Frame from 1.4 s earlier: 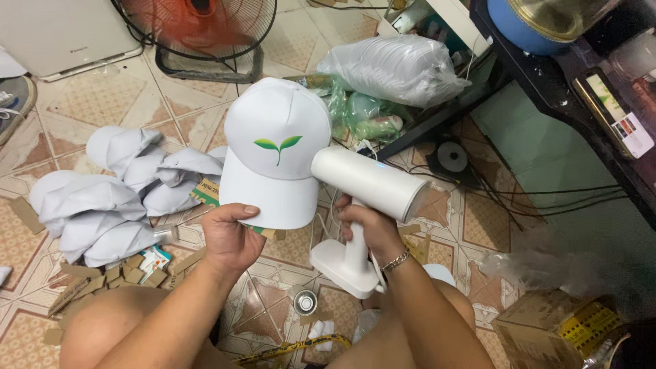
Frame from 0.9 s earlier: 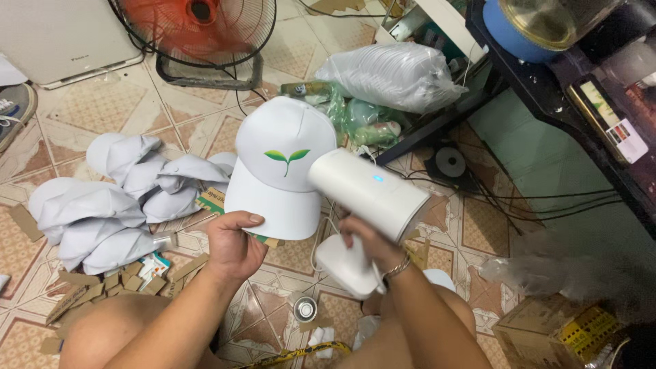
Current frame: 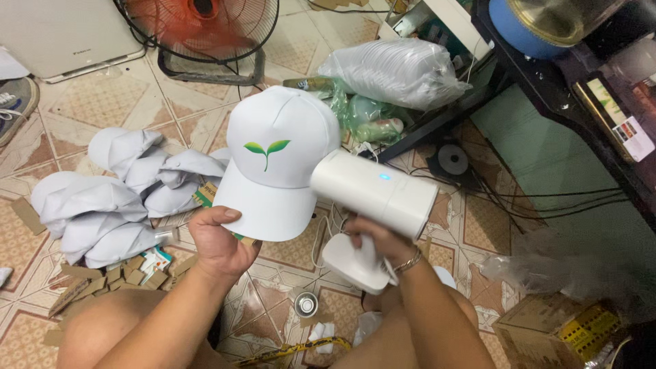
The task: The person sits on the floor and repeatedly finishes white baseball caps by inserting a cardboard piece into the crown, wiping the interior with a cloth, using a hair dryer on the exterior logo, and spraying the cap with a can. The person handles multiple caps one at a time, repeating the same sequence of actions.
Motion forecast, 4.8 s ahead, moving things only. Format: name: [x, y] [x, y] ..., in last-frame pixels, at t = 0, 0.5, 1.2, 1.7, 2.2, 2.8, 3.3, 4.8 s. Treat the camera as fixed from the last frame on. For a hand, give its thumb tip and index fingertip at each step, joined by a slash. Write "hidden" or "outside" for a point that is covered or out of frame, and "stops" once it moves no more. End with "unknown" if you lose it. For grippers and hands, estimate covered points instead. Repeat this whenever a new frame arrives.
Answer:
white cap with green sprout logo: [275, 162] [270, 161] [225, 152] [233, 153] [227, 147] [263, 139] [295, 160] [302, 161]
white handheld dryer: [369, 210] [376, 201] [262, 217] [245, 220] [309, 248] stops
silver spray can: [306, 304] [306, 304] [306, 304] [306, 304] [299, 291] [343, 262] [385, 214] [368, 210]
green printed cardboard piece: [208, 194] [200, 194] [157, 204] [171, 193] [156, 189] [199, 174] [226, 182] [251, 192]
left hand: [230, 214]/[254, 175] [220, 216]/[249, 178] [205, 198]/[214, 162] [222, 190]/[228, 165] [202, 174]/[215, 146] [257, 176]/[262, 152] [275, 197]/[287, 167] [303, 220]/[306, 213]
right hand: [351, 224]/[344, 216] [356, 219]/[353, 220] [304, 235]/[310, 216] [292, 248]/[292, 224] [315, 322]/[294, 281] [378, 232]/[351, 198] [368, 189]/[395, 152] [335, 201]/[355, 165]

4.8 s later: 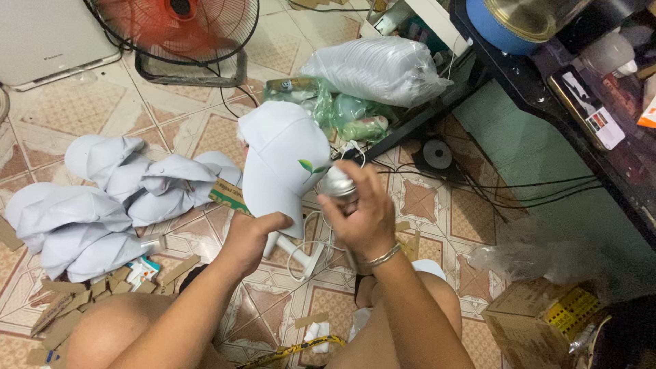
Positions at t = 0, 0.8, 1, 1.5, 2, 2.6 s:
white cap with green sprout logo: [282, 162] [285, 163] [275, 163] [261, 175] [269, 176] [300, 202]
silver spray can: [346, 210] [365, 215] [359, 222] [294, 304] stops
green printed cardboard piece: [231, 196] [234, 199] [220, 193] [202, 194] [211, 192] [263, 213]
left hand: [286, 221]/[288, 214] [287, 225]/[289, 222] [278, 212]/[282, 203] [260, 197]/[262, 184] [257, 180]/[271, 178] [261, 191]/[289, 202]
right hand: [316, 201]/[334, 164] [344, 180]/[367, 149] [338, 195]/[356, 164] [301, 322]/[284, 298] [286, 261]/[317, 222] [322, 209]/[316, 199]

